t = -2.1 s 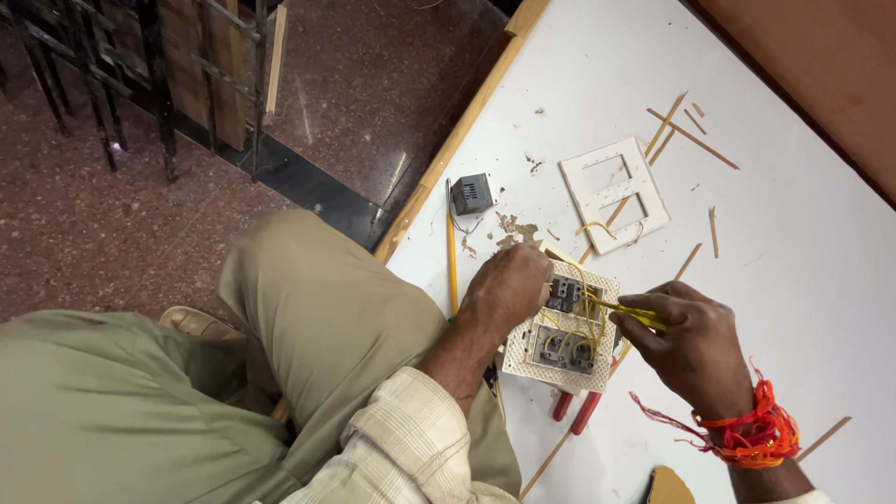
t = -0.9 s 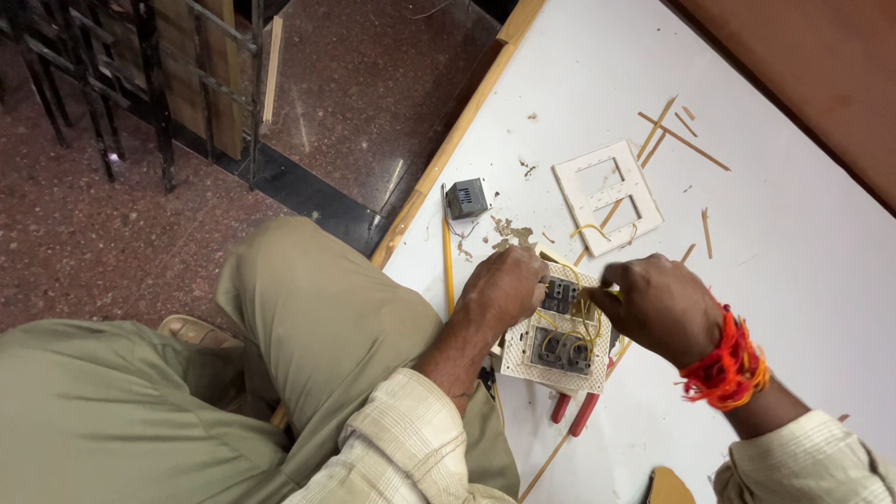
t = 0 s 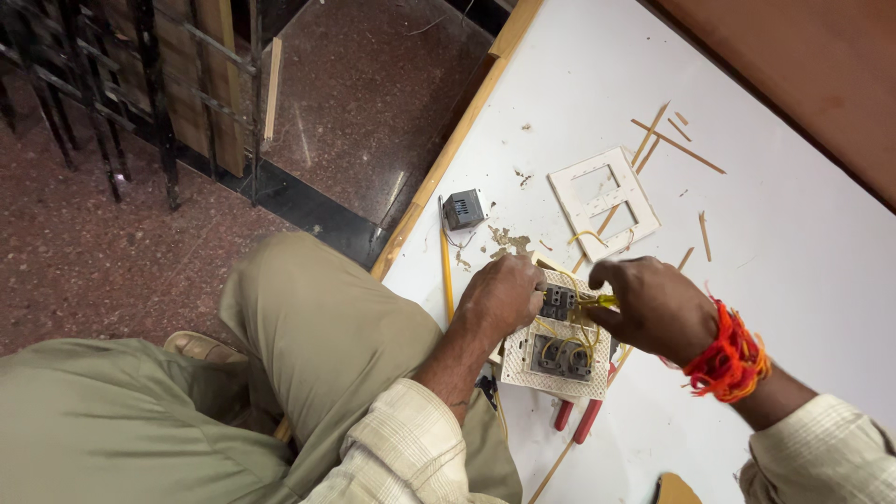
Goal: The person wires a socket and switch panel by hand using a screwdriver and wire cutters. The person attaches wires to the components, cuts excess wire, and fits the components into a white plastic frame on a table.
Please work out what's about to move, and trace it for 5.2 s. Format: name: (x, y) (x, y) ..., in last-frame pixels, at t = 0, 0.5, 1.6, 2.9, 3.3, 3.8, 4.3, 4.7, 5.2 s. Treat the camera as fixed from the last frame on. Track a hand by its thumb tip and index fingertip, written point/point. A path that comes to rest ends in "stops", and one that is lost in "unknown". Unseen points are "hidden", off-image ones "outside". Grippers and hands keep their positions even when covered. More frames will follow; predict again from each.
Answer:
yellow screwdriver: (602, 300) (595, 294) (601, 297) (590, 298) (592, 299) (581, 296) (580, 301) hidden hidden
right hand: (582, 312)/(598, 292) (588, 302)/(622, 308) (588, 308)/(609, 296) (576, 301)/(588, 284) (577, 307)/(586, 280) (589, 302)/(589, 300) (584, 314)/(599, 302) (587, 303)/(615, 320) (609, 307)/(611, 302)

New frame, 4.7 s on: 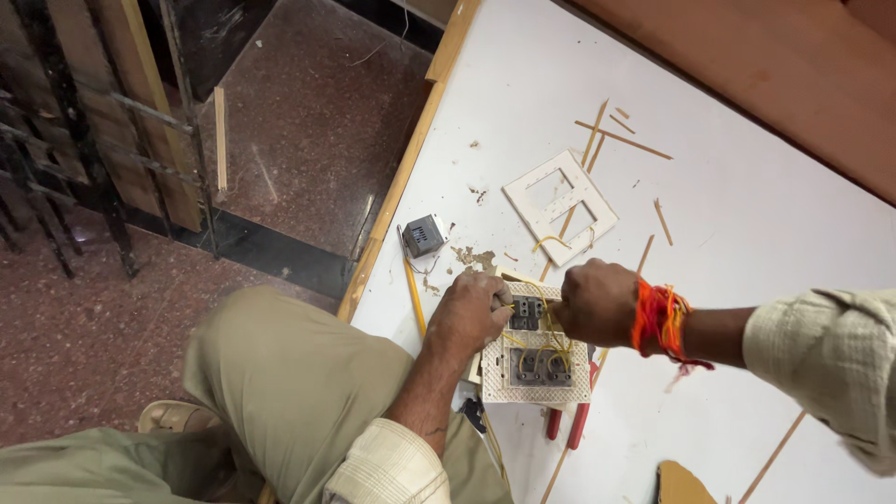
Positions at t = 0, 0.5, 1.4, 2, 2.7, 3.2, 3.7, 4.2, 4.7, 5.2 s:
yellow screwdriver: hidden hidden hidden (572, 299) (565, 308) (546, 308) (546, 306) hidden hidden hidden
right hand: (560, 309)/(589, 321) (582, 310)/(582, 304) (590, 304)/(591, 317) (561, 311)/(556, 301) (562, 320)/(548, 306) (539, 318)/(548, 297) (540, 316)/(560, 312) (547, 313)/(551, 299) (549, 305)/(537, 288) (550, 311)/(554, 313)

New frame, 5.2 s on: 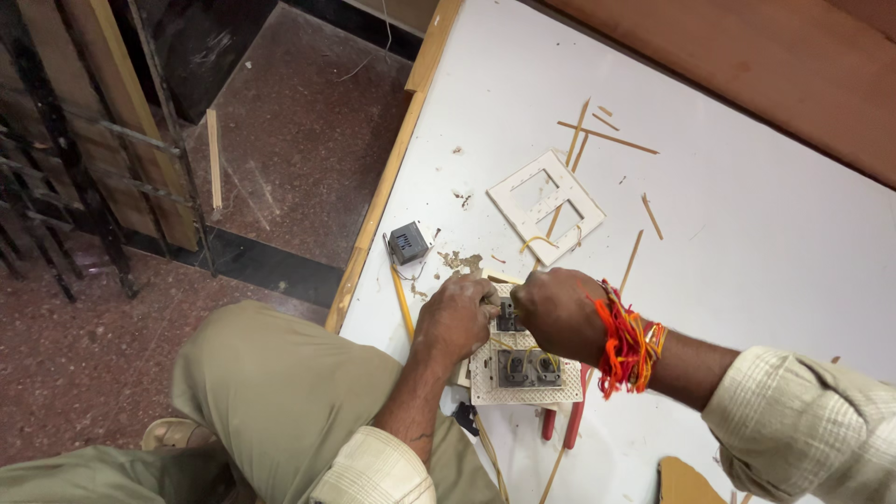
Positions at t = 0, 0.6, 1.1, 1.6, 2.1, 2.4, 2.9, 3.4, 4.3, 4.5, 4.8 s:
yellow screwdriver: hidden hidden hidden hidden hidden hidden hidden hidden (598, 327) (616, 366) (629, 362)
left hand: (497, 314)/(491, 308) (496, 313)/(490, 297) (498, 317)/(493, 309) (488, 320)/(489, 304) (496, 316)/(493, 308) (495, 316)/(492, 313) (496, 313)/(490, 305) (492, 314)/(488, 311) (500, 307)/(492, 305) (502, 307)/(494, 303) (480, 287)/(473, 278)
right hand: (535, 314)/(540, 316) (511, 314)/(514, 306) (532, 326)/(540, 325) (523, 311)/(529, 313) (548, 318)/(553, 320) (527, 313)/(556, 320) (541, 326)/(546, 320) (543, 321)/(545, 324) (595, 337)/(599, 319) (583, 364)/(598, 379) (593, 358)/(593, 371)

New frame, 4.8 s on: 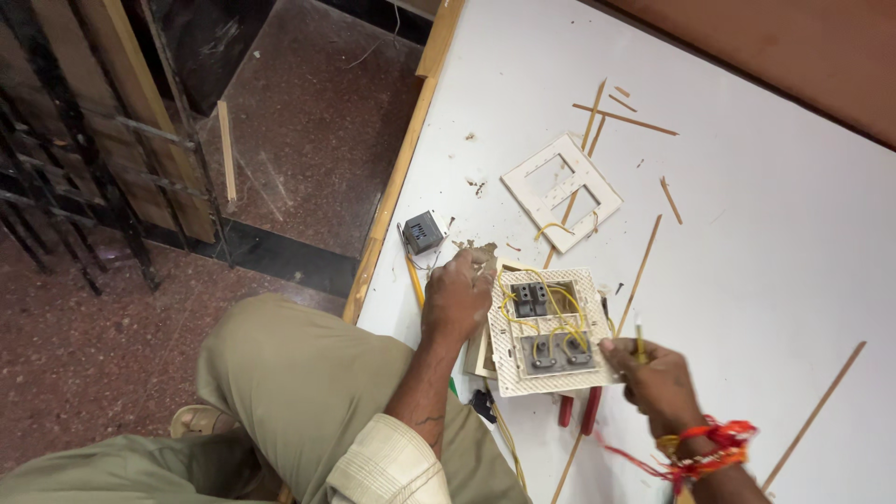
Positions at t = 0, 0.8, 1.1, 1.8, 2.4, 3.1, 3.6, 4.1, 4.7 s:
yellow screwdriver: (641, 349) (709, 286) (661, 287) (739, 238) (513, 357) (600, 381) (577, 394) (587, 337) (601, 343)
white socket and switch panel: (549, 330) (595, 315) (588, 315) (665, 289) (556, 335) (551, 344) (532, 338) (520, 295) (527, 299)
cream plastic back box: (486, 343) (521, 343) (517, 345) (543, 343) (498, 340) (495, 349) (498, 378) (479, 321) (476, 304)
left hand: (488, 275)/(481, 267) (521, 327)/(497, 276) (511, 329)/(494, 281) (522, 342)/(504, 286) (498, 325)/(497, 285) (532, 287)/(538, 272) (494, 280)/(516, 254) (459, 262)/(466, 228) (466, 257)/(474, 230)
right hand: (604, 344)/(604, 358) (660, 294)/(659, 303) (621, 311)/(625, 306) (686, 274)/(690, 260) (509, 373)/(520, 327) (565, 379)/(581, 381) (528, 409)/(586, 354) (544, 351)/(569, 306) (567, 349)/(575, 311)

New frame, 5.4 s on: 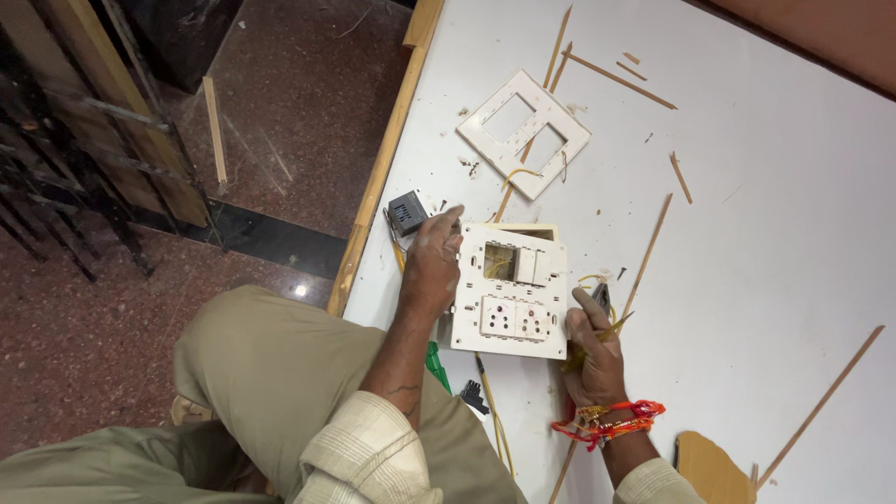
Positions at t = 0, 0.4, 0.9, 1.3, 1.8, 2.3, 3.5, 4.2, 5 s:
yellow screwdriver: (609, 333) (598, 345) (634, 341) (600, 355) (607, 349) (607, 339) (644, 263) (644, 258) (605, 301)
white socket and switch panel: (511, 291) (511, 295) (536, 295) (534, 301) (542, 297) (539, 294) (525, 284) stops
cream plastic back box: (518, 234) (519, 235) (478, 309) (478, 315) (488, 315) (486, 313) (477, 307) stops
small dark screw: (622, 273) (622, 273) (622, 273) (622, 273) (622, 273) (622, 273) hidden hidden (573, 289)
left hand: (457, 236)/(460, 210) (461, 239)/(467, 222) (472, 244)/(475, 231) (478, 247)/(490, 233) (482, 255)/(490, 235) (477, 255)/(484, 238) (488, 247)/(471, 222) stops
right hand: (577, 320)/(574, 296) (563, 334)/(569, 351) (591, 340)/(595, 342) (570, 348)/(575, 340) (581, 344)/(584, 327) (581, 338)/(578, 332) (622, 275)/(625, 272) (613, 264)/(616, 263) (585, 290)/(589, 279)

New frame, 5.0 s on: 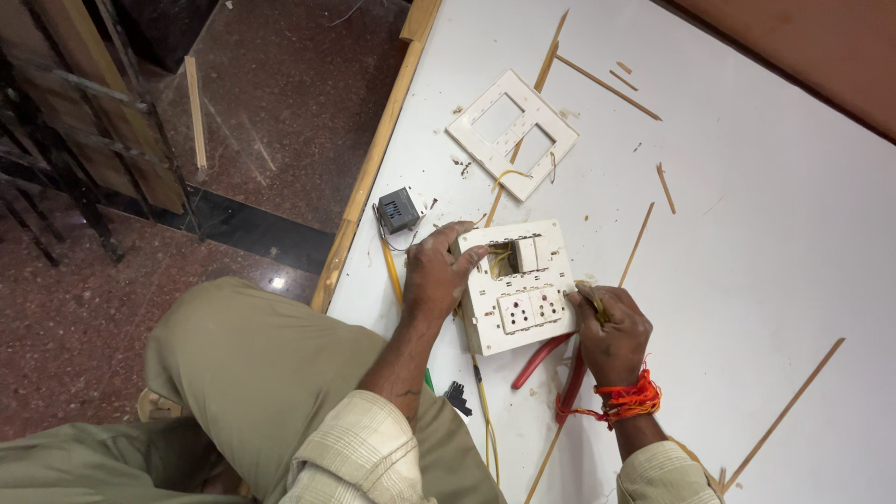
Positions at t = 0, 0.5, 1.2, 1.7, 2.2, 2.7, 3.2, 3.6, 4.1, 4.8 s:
yellow screwdriver: (596, 305) (588, 307) (578, 313) (577, 313) (573, 297) (620, 312) (620, 308) (611, 299) (612, 297) (600, 299)
right hand: (577, 294)/(581, 283) (576, 299)/(576, 289) (574, 301)/(577, 292) (569, 308)/(569, 289) (565, 298)/(580, 310) (619, 322)/(616, 307) (608, 311)/(606, 296) (590, 302)/(597, 293) (599, 298)/(612, 291) (582, 309)/(597, 297)

